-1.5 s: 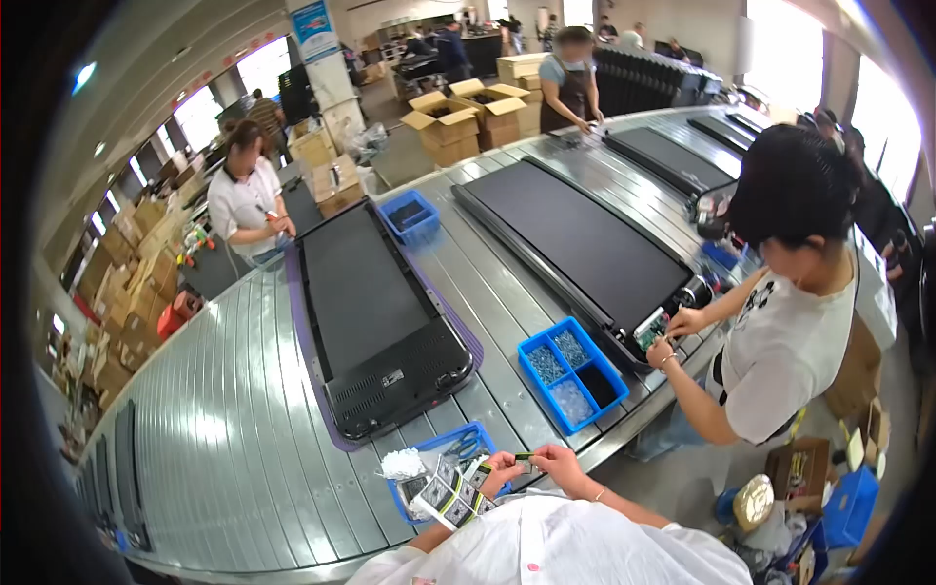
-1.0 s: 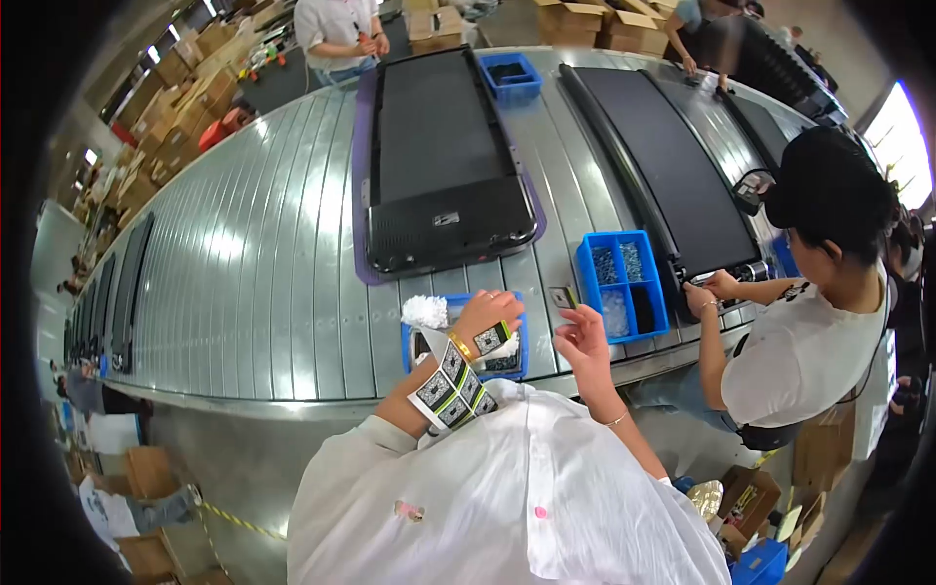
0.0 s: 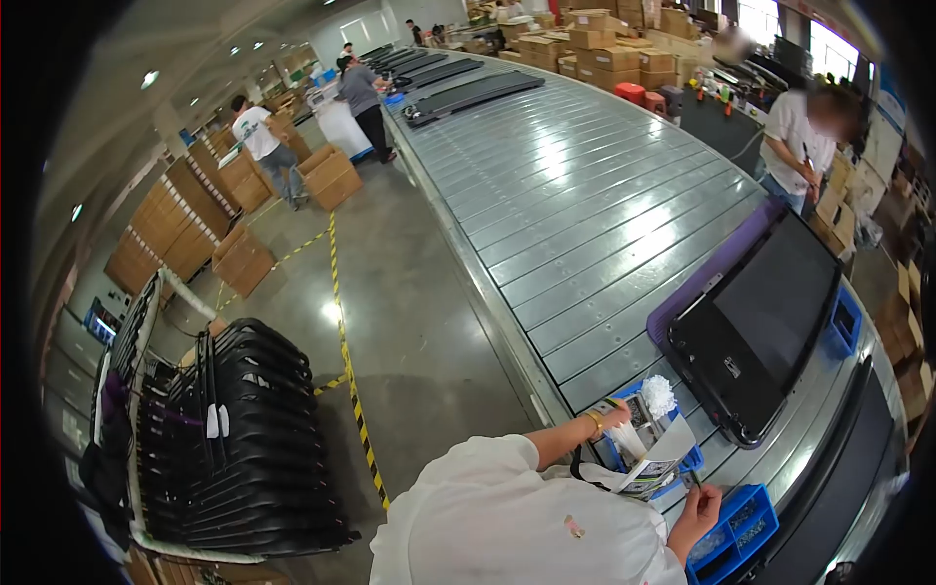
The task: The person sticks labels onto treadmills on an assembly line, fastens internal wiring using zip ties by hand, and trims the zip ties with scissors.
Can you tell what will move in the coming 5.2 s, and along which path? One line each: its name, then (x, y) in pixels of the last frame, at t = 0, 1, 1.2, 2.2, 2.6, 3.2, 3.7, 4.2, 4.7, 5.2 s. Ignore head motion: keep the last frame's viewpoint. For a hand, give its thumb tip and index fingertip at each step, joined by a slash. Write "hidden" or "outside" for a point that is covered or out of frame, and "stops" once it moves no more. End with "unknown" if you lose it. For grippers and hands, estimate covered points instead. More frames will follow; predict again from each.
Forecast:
QR code sticker with green stripe: (693, 480) (715, 552) (712, 556) outside (794, 545) (785, 539) stops
sheet of QR code stickers: (654, 462) (627, 455) (625, 470) (635, 563) (689, 583) (704, 584) outside outside stops
blue bin of zip ties and scissors: (643, 436) (697, 500) stops
left hand: (631, 421)/(627, 422) (598, 443)/(612, 449) (625, 444)/(636, 448) (669, 552)/(669, 550) (769, 538)/(767, 534) stops
right hand: (691, 492)/(701, 485) (700, 561)/(712, 557) (701, 571)/(708, 568) outside (796, 548)/(796, 548) (788, 541)/(787, 542) stops

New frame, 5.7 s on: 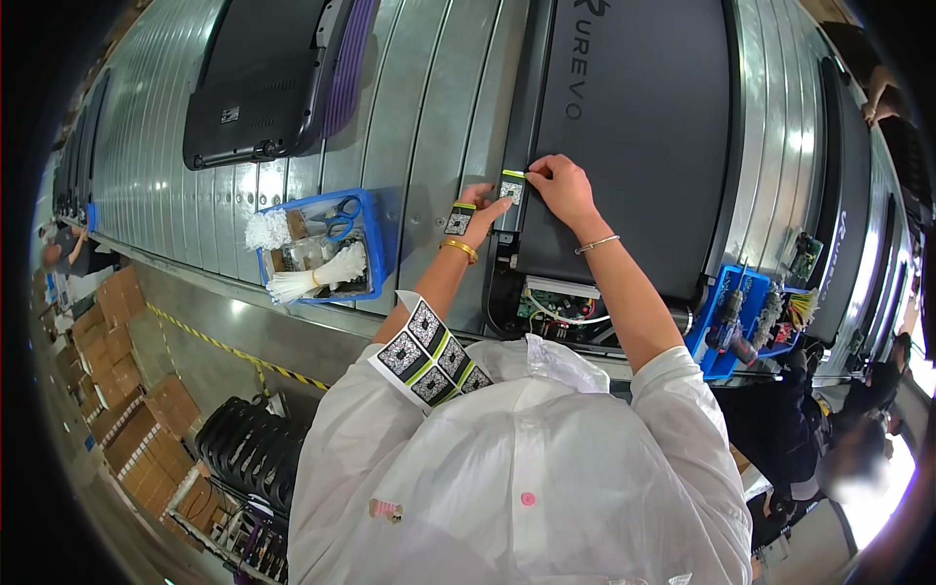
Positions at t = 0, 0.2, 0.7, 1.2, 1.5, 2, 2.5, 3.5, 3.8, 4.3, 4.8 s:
QR code sticker with green stripe: (512, 187) (512, 187) (513, 188) (510, 187) (502, 191) (535, 162) (514, 188) (513, 186) (512, 186) (513, 184) (505, 182)
sheet of QR code stickers: (429, 357) (430, 359) (421, 357) (406, 356) (402, 355) (408, 357) (409, 358) (409, 366) (418, 365) (411, 365) (413, 359)
left hand: (508, 201)/(492, 187) (509, 201)/(492, 188) (508, 202)/(493, 189) (509, 202)/(495, 191) (507, 204)/(493, 191) (509, 206)/(494, 194) (510, 221)/(493, 198) (511, 211)/(494, 195) (513, 200)/(492, 187) (513, 202)/(495, 189) (398, 270)/(393, 275)
right hand: (531, 175)/(536, 173) (527, 179)/(532, 178) (539, 165)/(540, 158) (528, 181)/(528, 183) (522, 185)/(525, 185) (546, 162)/(548, 164) (530, 177)/(532, 180) unknown

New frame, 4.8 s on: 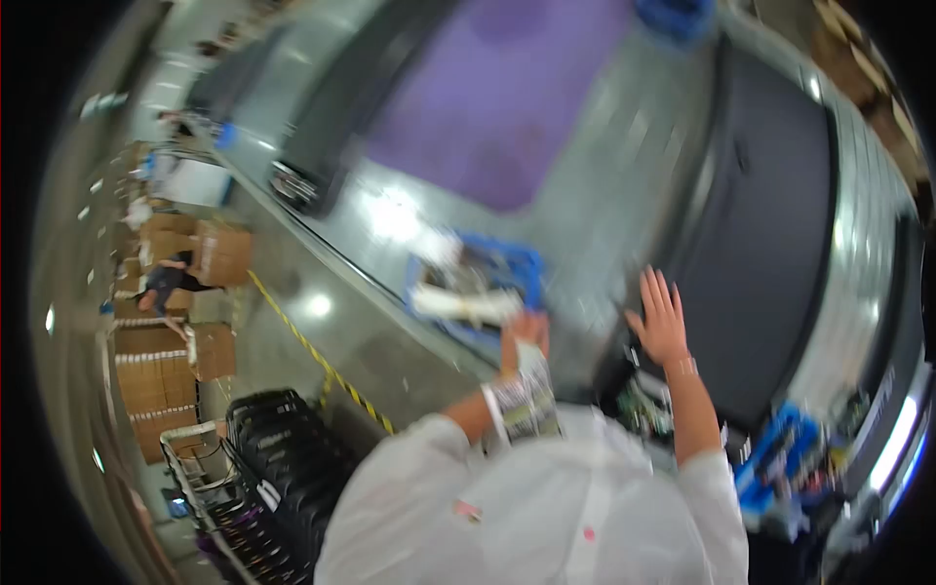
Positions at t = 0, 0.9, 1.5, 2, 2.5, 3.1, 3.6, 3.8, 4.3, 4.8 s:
sheet of QR code stickers: (522, 407) (546, 378) (509, 327) (539, 310) (493, 361) (513, 397) (544, 413) (537, 399) (548, 358) (552, 448)
white zip tie: hidden hidden hidden hidden hidden (630, 502) (674, 483) (677, 454) hidden hidden
left hand: (542, 329)/(537, 332) (564, 356)/(563, 347) (510, 335)/(520, 321) (532, 319)/(540, 312) (534, 352)/(543, 344) (629, 405)/(624, 407) (667, 418)/(671, 410) (657, 397)/(649, 394) (637, 380)/(642, 380) (684, 437)/(686, 434)
right hand: (633, 315)/(648, 278) (597, 427)/(598, 417) (541, 338)/(543, 331) (558, 342)/(561, 342) (660, 432)/(653, 433) (632, 509)/(625, 510) (670, 496)/(668, 496) (671, 464)/(668, 465) (673, 448)/(670, 449) (667, 444)/(670, 446)

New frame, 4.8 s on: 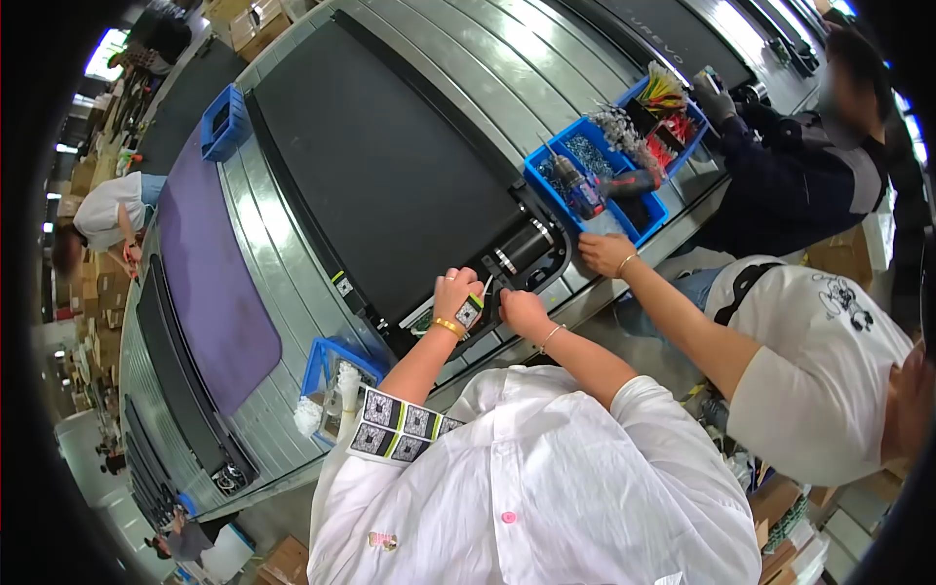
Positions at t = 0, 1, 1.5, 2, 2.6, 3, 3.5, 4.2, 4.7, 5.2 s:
sheet of QR code stickers: (399, 430) (398, 413) (402, 415) (460, 369) (489, 338) (463, 356) (471, 459) (398, 457) (388, 513) (387, 482)
left hand: (481, 295)/(479, 291) (488, 304)/(484, 303) (493, 310)/(490, 307) (495, 311)/(496, 305) (496, 294)/(494, 296) (487, 295)/(484, 293) (441, 436)/(443, 432) (362, 431)/(363, 428) (357, 480)/(353, 477) (331, 432)/(296, 431)
right hand: (503, 308)/(509, 305) (506, 304)/(508, 302) (507, 304)/(508, 303) (494, 311)/(492, 302) (510, 318)/(507, 310) (512, 322)/(510, 323) (475, 315)/(482, 318) (346, 406)/(348, 400) (322, 421)/(323, 414) (316, 420)/(318, 415)

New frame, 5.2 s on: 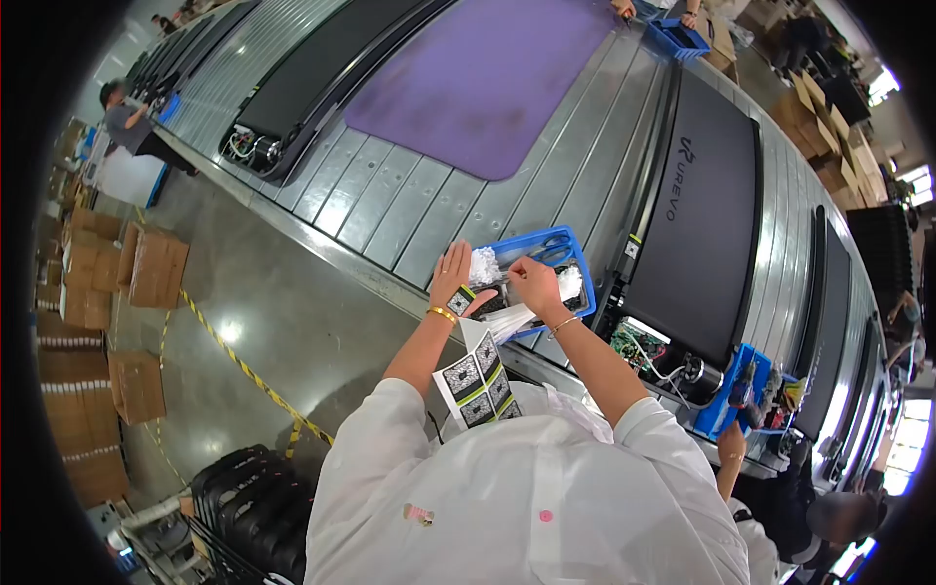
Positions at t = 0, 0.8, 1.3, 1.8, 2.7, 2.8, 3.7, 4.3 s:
sheet of QR code stickers: (477, 386) (481, 405) (521, 396) (546, 386) (543, 338) (543, 335) (543, 341) (558, 344)
blue bin of zip ties and scissors: (524, 284) (528, 286) (557, 279) stops
white zip tie: (502, 273) (553, 327) (620, 384) (640, 392) (643, 375) (644, 373) hidden hidden
left hand: (493, 293)/(466, 246) (502, 308)/(497, 295) (623, 376)/(620, 378) (647, 367)/(662, 358) (641, 366)/(650, 361) (640, 365)/(648, 360) (650, 359)/(651, 361) (652, 361)/(650, 361)
right hand: (511, 273)/(513, 272) (576, 311)/(571, 313) (628, 394)/(626, 392) (639, 407)/(636, 408) (642, 381)/(645, 380) (640, 380)/(650, 377) (640, 371)/(642, 362) (639, 372)/(644, 361)

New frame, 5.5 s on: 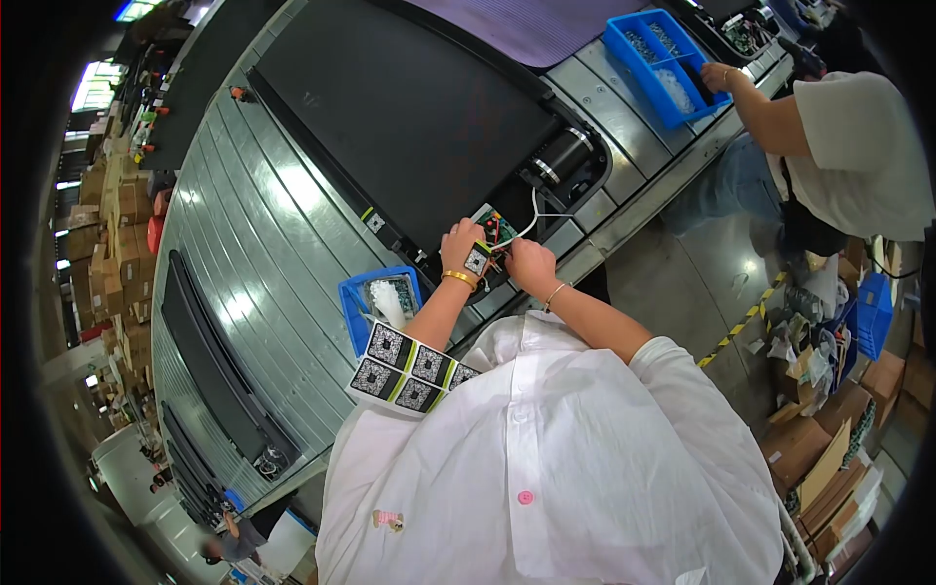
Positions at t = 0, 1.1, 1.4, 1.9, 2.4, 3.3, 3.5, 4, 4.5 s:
sheet of QR code stickers: (408, 373) (419, 362) (418, 367) (422, 373) (444, 395) (404, 372) (403, 369) (400, 372) (403, 364)
left hand: (482, 240)/(478, 239) (501, 247)/(501, 240) (491, 248)/(492, 239) (491, 250)/(493, 241) (493, 251)/(493, 240) (491, 249)/(492, 241) (491, 250)/(492, 241) (495, 252)/(497, 244) (495, 257)/(497, 249)

